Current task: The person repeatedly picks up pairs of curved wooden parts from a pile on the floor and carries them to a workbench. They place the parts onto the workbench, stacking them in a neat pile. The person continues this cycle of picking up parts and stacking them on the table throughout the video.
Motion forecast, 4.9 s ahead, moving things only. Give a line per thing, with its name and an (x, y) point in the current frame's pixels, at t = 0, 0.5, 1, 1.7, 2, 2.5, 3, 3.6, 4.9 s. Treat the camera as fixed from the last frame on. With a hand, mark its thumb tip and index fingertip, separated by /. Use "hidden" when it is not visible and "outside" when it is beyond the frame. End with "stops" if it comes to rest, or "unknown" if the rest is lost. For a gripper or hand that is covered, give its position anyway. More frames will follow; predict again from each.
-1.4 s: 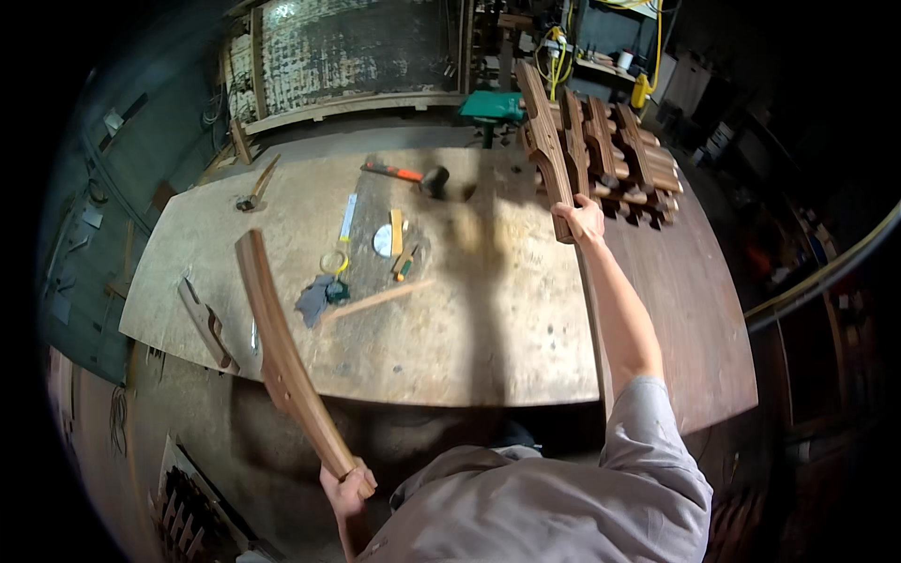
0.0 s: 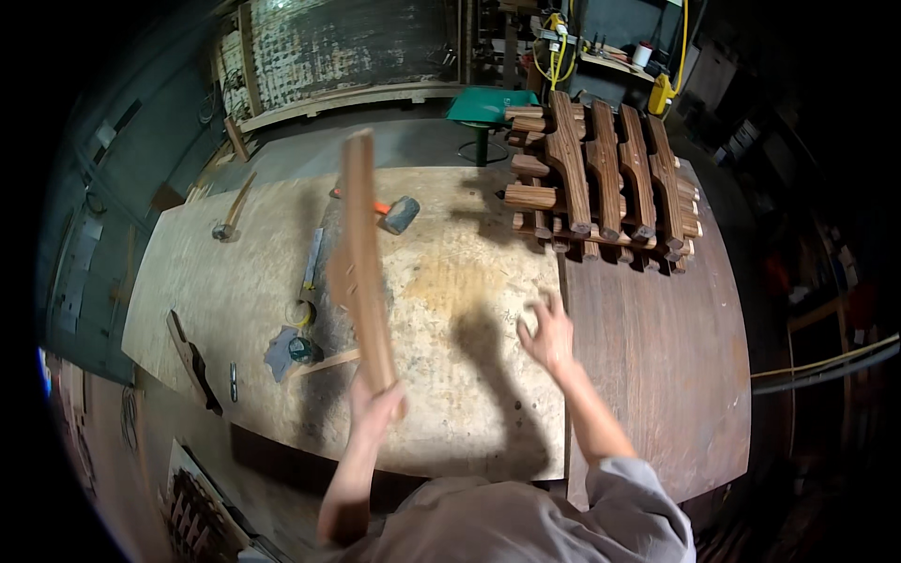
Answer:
curved wooden part: (362, 270) (528, 168) (526, 192) hidden hidden hidden hidden hidden hidden
left hand: (402, 384)/(389, 365) (538, 209)/(525, 219) (520, 246)/(513, 259) outside outside outside outside (249, 535)/(252, 535) (154, 444)/(155, 443)
right hand: (523, 323)/(530, 308) (575, 419)/(576, 416) (555, 406)/(554, 400) (319, 526)/(312, 524) (281, 519)/(279, 520) (234, 529)/(233, 531) (226, 527)/(226, 527) (164, 461)/(163, 462) (116, 394)/(117, 396)

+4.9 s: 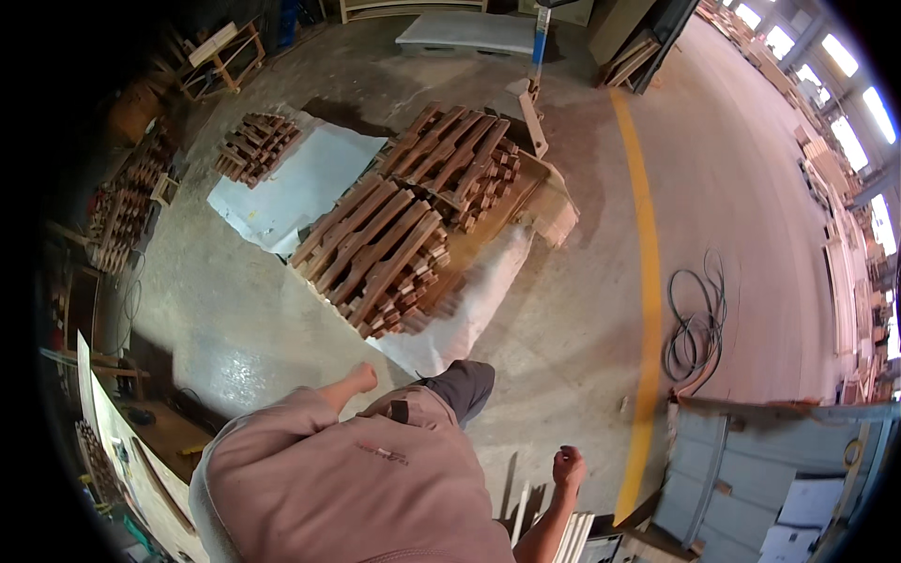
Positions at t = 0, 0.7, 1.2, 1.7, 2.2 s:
pallet jack with black loop handle: (538, 56) (538, 56) (538, 56) (525, 36) (515, 41)
left hand: (372, 381)/(374, 382) (555, 174)/(554, 173) (610, 41)/(605, 37) outside outside
right hand: (560, 453)/(562, 448) (646, 357)/(643, 359) (705, 228)/(702, 228) (675, 131)/(672, 131) (582, 14)/(575, 11)

